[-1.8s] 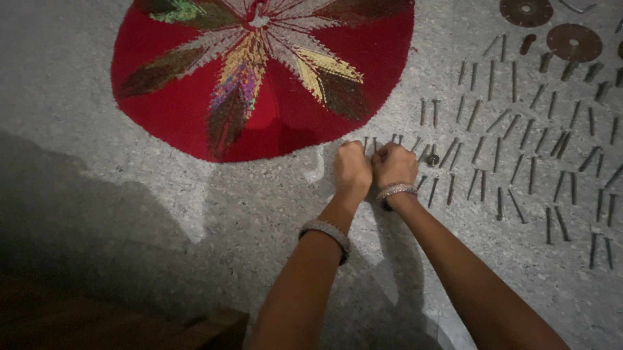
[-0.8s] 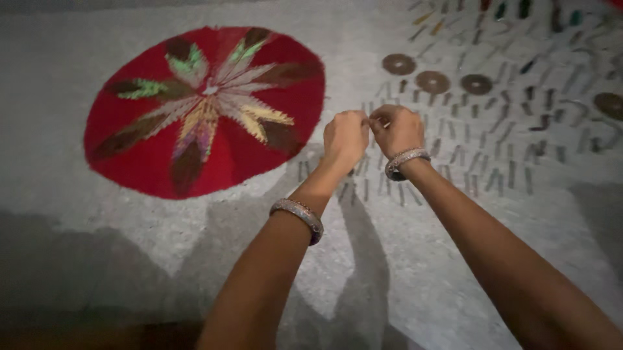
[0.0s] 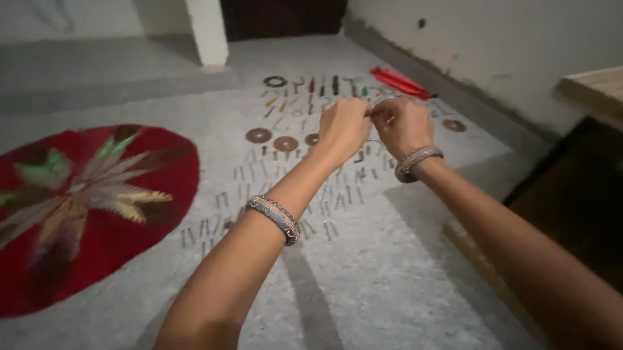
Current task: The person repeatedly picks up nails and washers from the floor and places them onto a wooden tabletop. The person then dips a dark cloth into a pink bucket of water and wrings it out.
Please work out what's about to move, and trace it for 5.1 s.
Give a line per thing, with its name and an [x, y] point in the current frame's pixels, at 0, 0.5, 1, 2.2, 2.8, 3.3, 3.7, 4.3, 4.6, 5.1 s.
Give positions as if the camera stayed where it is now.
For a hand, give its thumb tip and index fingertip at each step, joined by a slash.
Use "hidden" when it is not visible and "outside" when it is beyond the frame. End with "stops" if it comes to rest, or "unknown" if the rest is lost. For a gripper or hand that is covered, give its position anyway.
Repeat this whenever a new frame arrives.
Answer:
left hand: [366, 118]/[370, 119] [535, 76]/[543, 73] outside outside outside outside outside outside outside outside
right hand: [378, 114]/[375, 113] [564, 65]/[554, 63] outside outside outside outside outside outside outside outside

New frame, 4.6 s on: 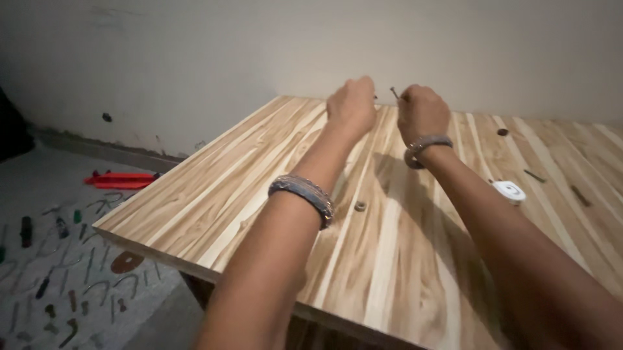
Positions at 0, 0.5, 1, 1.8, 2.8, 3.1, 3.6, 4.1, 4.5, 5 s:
short dark screw: [375, 97] [363, 76] hidden hidden outside outside outside outside outside outside
black screw: [394, 93] [372, 65] [276, 92] outside outside outside outside outside outside outside
left hand: [364, 103]/[366, 95] [346, 78]/[350, 67] [258, 103]/[261, 111] outside outside outside outside outside outside outside
right hand: [401, 99]/[404, 99] [381, 78]/[380, 76] [274, 106]/[273, 100] outside outside outside outside outside outside outside

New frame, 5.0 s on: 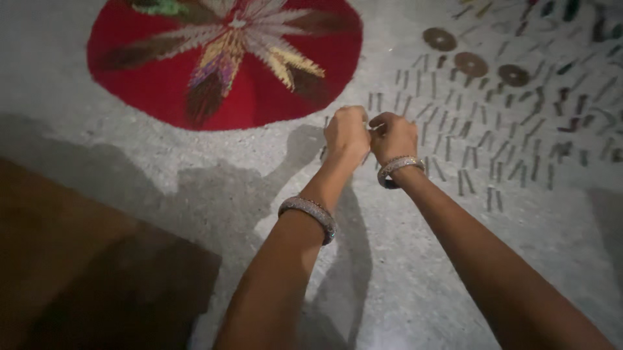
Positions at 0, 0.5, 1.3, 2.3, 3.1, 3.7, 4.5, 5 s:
left hand: [362, 129]/[363, 119] [554, 91]/[567, 74] unknown
right hand: [375, 131]/[373, 124] [576, 94]/[577, 83] unknown

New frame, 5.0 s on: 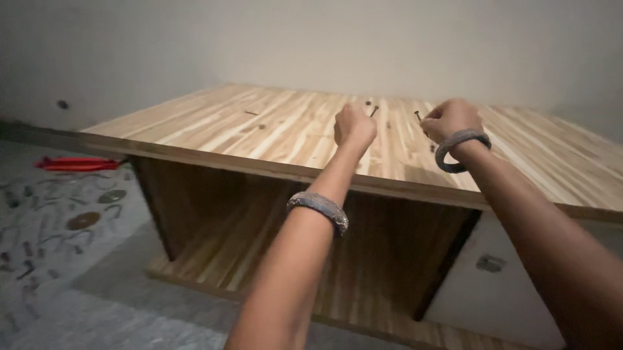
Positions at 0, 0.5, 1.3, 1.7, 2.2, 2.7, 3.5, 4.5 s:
long black screw: [374, 112] [289, 93] [76, 112] outside outside outside outside outside
long black screw: [419, 118] [308, 99] [114, 114] outside outside outside outside outside
left hand: [367, 122]/[364, 121] [289, 111]/[289, 114] [122, 126]/[108, 128] outside outside outside outside outside
right hand: [430, 126]/[428, 126] [318, 104]/[319, 110] [133, 122]/[141, 124] outside outside outside outside outside

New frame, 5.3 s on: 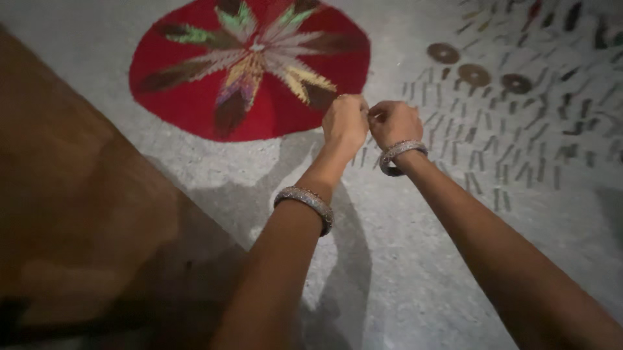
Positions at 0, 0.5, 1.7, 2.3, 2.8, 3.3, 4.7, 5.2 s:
left hand: [363, 111]/[365, 111] [619, 70]/[614, 68] unknown
right hand: [375, 118]/[372, 114] outside unknown

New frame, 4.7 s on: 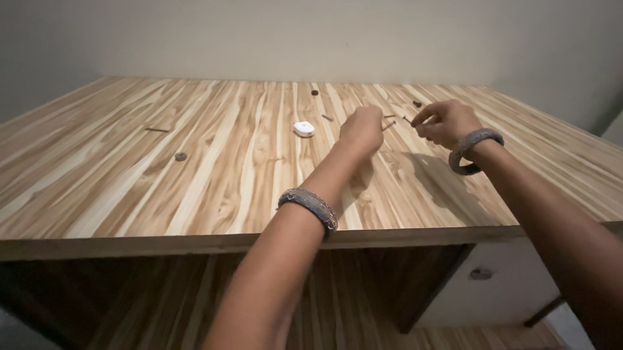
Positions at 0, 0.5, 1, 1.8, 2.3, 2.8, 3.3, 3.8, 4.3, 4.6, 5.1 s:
dark metal screw: [388, 126] [320, 90] [157, 89] [11, 117] outside hidden hidden hidden hidden hidden hidden
dark metal screw: [408, 121] [325, 89] [169, 92] hidden hidden hidden hidden hidden hidden hidden hidden
left hand: [370, 128]/[376, 125] [316, 103]/[315, 97] [163, 108]/[162, 102] [4, 115]/[4, 116] outside unknown
right hand: [420, 131]/[417, 123] [333, 95]/[334, 92] [190, 108]/[194, 90] [35, 144]/[54, 126] outside unknown

